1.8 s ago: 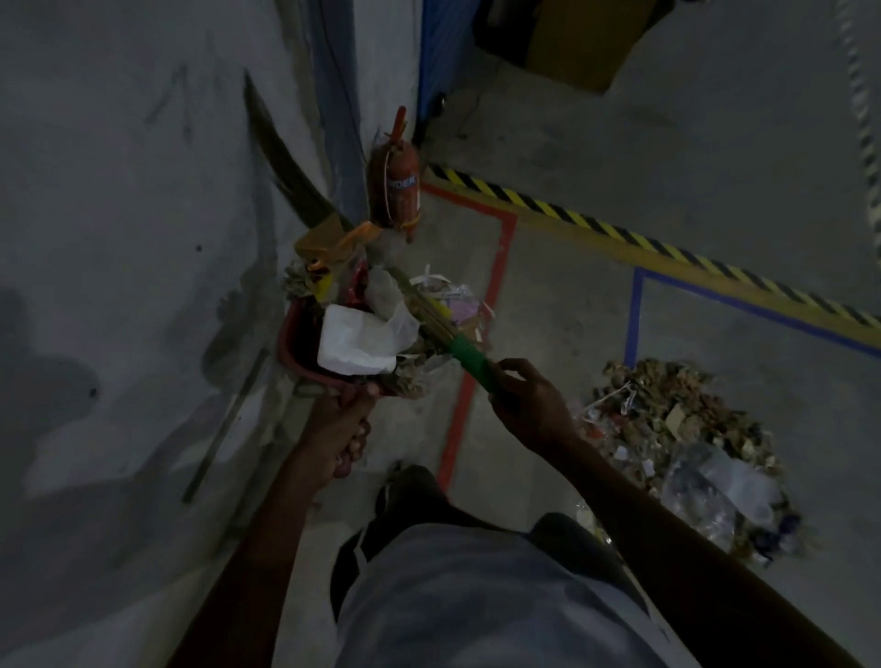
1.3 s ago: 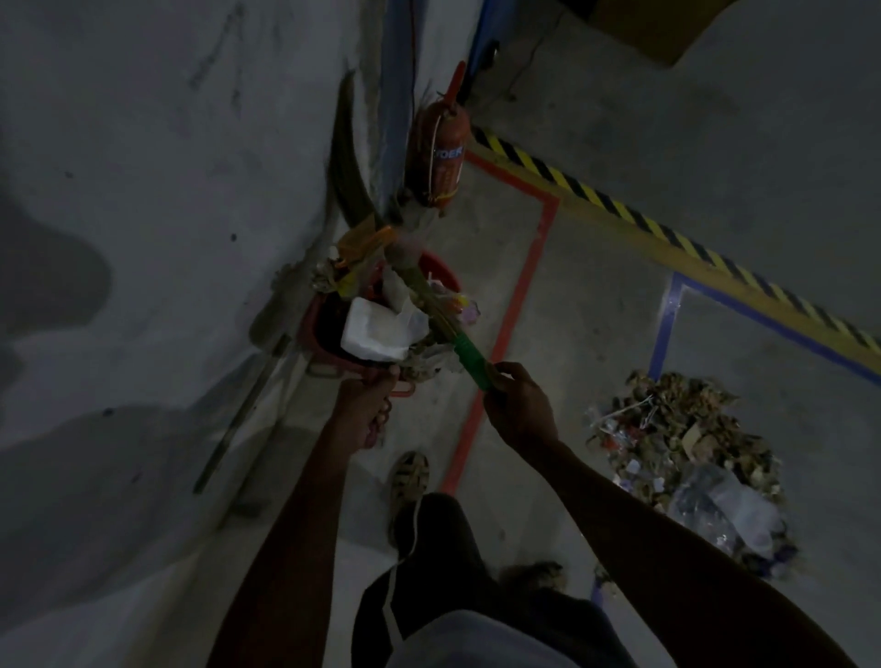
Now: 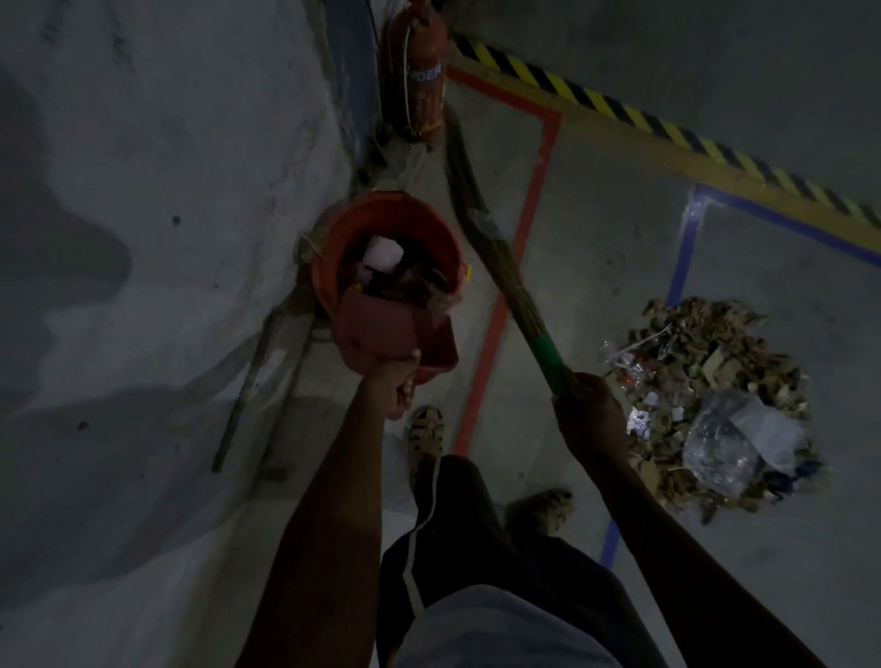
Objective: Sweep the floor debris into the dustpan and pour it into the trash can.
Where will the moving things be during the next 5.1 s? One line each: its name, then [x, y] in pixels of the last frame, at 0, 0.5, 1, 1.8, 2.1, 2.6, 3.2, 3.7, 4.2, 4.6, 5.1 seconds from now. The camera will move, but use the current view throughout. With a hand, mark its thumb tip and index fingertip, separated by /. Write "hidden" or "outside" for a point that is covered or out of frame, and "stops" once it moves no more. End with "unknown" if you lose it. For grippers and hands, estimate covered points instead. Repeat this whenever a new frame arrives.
pink plastic dustpan: [392, 335] [438, 384] [484, 404] [523, 420] [527, 424] [556, 439] [588, 485] [624, 544] [675, 540] [697, 536] [684, 496]
grass broom with green handle: [516, 296] [548, 326] [530, 359] [621, 418] [592, 437] [652, 458] [667, 495] [700, 559] [693, 581] [753, 562] [766, 514]
left hand: [420, 353]/[408, 374] [462, 406]/[456, 429] [508, 435]/[501, 455] [530, 451]/[519, 471] [530, 457]/[522, 476] [565, 472]/[545, 486] [589, 519]/[575, 538] [620, 582]/[608, 599] [668, 574]/[660, 593] [691, 569]/[683, 586] [680, 532]/[671, 546]
right hand: [558, 400]/[564, 374] [587, 416]/[589, 396] [569, 432]/[567, 413] [622, 481]/[627, 470] [609, 506]/[612, 489] [653, 526]/[661, 508] [675, 570]/[681, 551] [708, 626]/[714, 612] [723, 652]/[723, 631] [758, 628]/[763, 607] [759, 588]/[767, 571]

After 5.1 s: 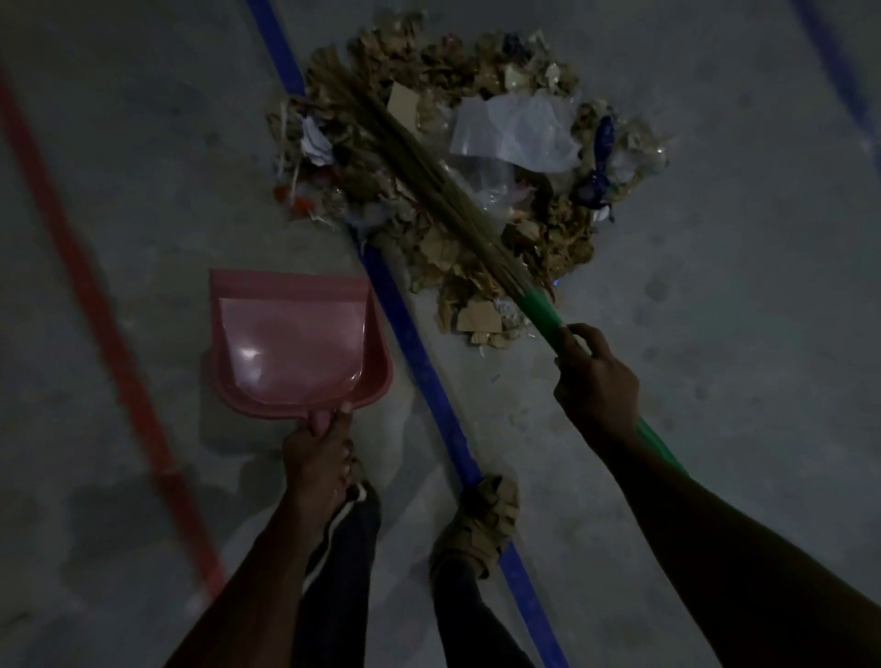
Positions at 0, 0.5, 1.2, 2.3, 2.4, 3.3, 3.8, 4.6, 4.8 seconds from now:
pink plastic dustpan: [297, 344] [243, 270] [302, 264] [306, 263] [306, 264] [300, 263] [298, 258] outside hidden
grass broom with green handle: [493, 255] [408, 153] [409, 132] [398, 185] [392, 199] [400, 216] [353, 258] [98, 96] outside
left hand: [355, 400]/[336, 438] [264, 327]/[242, 357] [316, 304]/[300, 329] [310, 297]/[297, 314] [311, 297]/[297, 314] [309, 297]/[291, 311] [314, 294]/[302, 310] outside unknown
right hand: [563, 371]/[557, 335] [453, 262]/[466, 204] [447, 233]/[455, 200] [449, 253]/[448, 227] [451, 268]/[448, 242] [451, 299]/[450, 266] [420, 337]/[419, 309] [313, 341]/[275, 209] [80, 430]/outside

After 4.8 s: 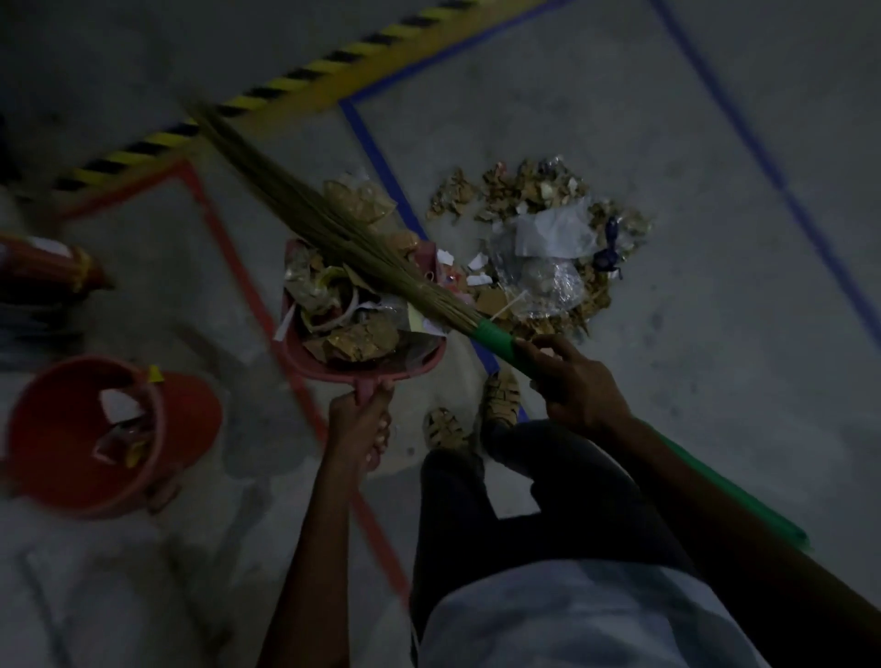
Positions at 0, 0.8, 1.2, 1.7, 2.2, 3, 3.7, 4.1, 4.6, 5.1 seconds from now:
pink plastic dustpan: [363, 314] [237, 542] outside outside outside outside outside outside outside [84, 531]
grass broom with green handle: [434, 300] [317, 419] [227, 548] outside outside outside outside outside [47, 432] [169, 404]
left hand: [391, 374]/[379, 412] [329, 566]/[366, 635] outside outside outside outside outside [19, 556]/outside [37, 525]/[38, 551] [125, 516]/[126, 543]
right hand: [541, 393]/[515, 341] [516, 427]/[465, 384] [436, 486]/[368, 465] [216, 607]/[143, 592] [73, 538]/[20, 514] outside outside [1, 510]/outside unknown

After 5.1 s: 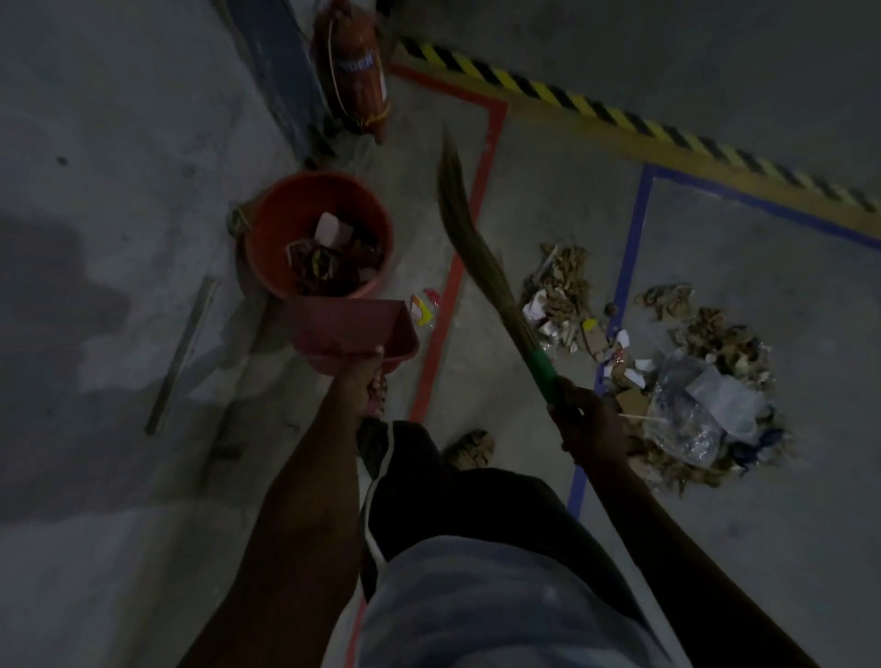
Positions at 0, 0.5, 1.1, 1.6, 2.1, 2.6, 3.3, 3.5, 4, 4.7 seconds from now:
pink plastic dustpan: [354, 333] [400, 354] [404, 352] [448, 312] [469, 310] [466, 300] [487, 303] [496, 307] [504, 322] [527, 334]
grass broom with green handle: [507, 310] [475, 340] [472, 345] [516, 352] [508, 362] [520, 355] [563, 339] [591, 360] [580, 380] [622, 401]
left hand: [379, 346]/[375, 368] [423, 396]/[420, 400] [413, 393]/[399, 402] [449, 345]/[440, 369] [464, 351]/[460, 362] [470, 346]/[467, 354] [484, 346]/[479, 353] [489, 350]/[483, 356] [491, 365]/[486, 369] [513, 377]/[508, 381]
right hand: [552, 404]/[560, 376] [503, 397]/[506, 380] [495, 391]/[497, 382] [517, 418]/[525, 404] [517, 415]/[524, 403] [524, 415]/[532, 400] [554, 374]/[560, 373] [573, 393]/[577, 394] [560, 422]/[573, 416] [604, 451]/[618, 440]

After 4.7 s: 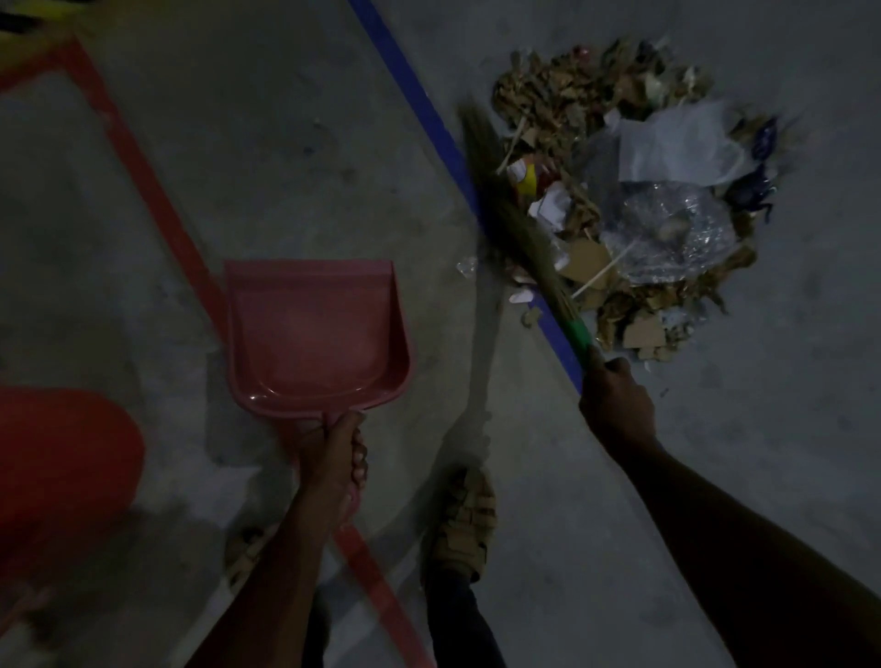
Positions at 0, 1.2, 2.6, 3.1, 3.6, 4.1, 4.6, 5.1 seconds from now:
pink plastic dustpan: [315, 337] [449, 159] [489, 326] [496, 321] [503, 315] [507, 310] [510, 306] [515, 306]
grass broom with green handle: [551, 287] [618, 172] [636, 264] [610, 280] [665, 258] [620, 285] [628, 278] [607, 284]
clear crinkled plastic bag: [668, 229] [668, 229] [668, 229] [668, 229] [668, 229] [668, 229] [668, 229] [517, 291]
translucent white plastic sheet: [680, 146] [680, 146] [680, 146] [680, 146] [680, 146] [680, 146] [680, 146] [520, 191]
left hand: [362, 416]/[355, 437] [461, 241]/[458, 254] [477, 375]/[469, 392] [481, 368]/[475, 379] [486, 356]/[478, 368] [492, 342]/[483, 359] [498, 334]/[489, 348] [510, 327]/[498, 345]
right hand: [591, 380]/[596, 345] [637, 264]/[650, 240] [656, 368]/[665, 332] [631, 383]/[639, 347] [671, 364]/[687, 324] [636, 384]/[644, 352] [650, 370]/[659, 337] [632, 379]/[636, 345]

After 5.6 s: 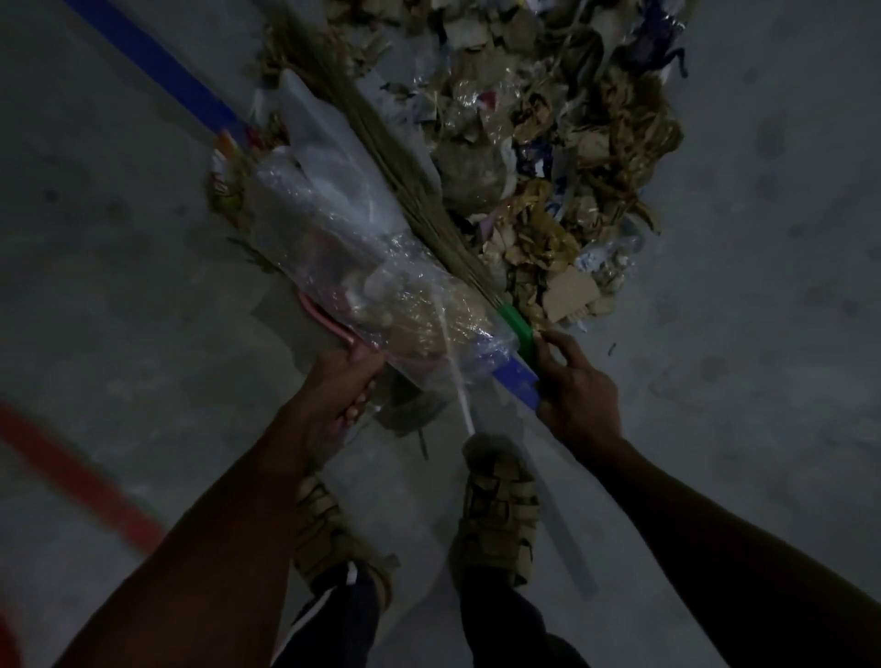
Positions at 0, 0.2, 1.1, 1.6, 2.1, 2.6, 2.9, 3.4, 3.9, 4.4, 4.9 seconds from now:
grass broom with green handle: [468, 269] [486, 268] hidden hidden hidden hidden hidden hidden hidden hidden hidden
clear crinkled plastic bag: [385, 282] [372, 271] hidden hidden hidden hidden hidden outside outside outside outside
translucent white plastic sheet: [344, 154] [278, 27] hidden hidden hidden hidden hidden hidden hidden hidden hidden
right hand: [536, 393]/[533, 342] [562, 416]/[551, 357] unknown

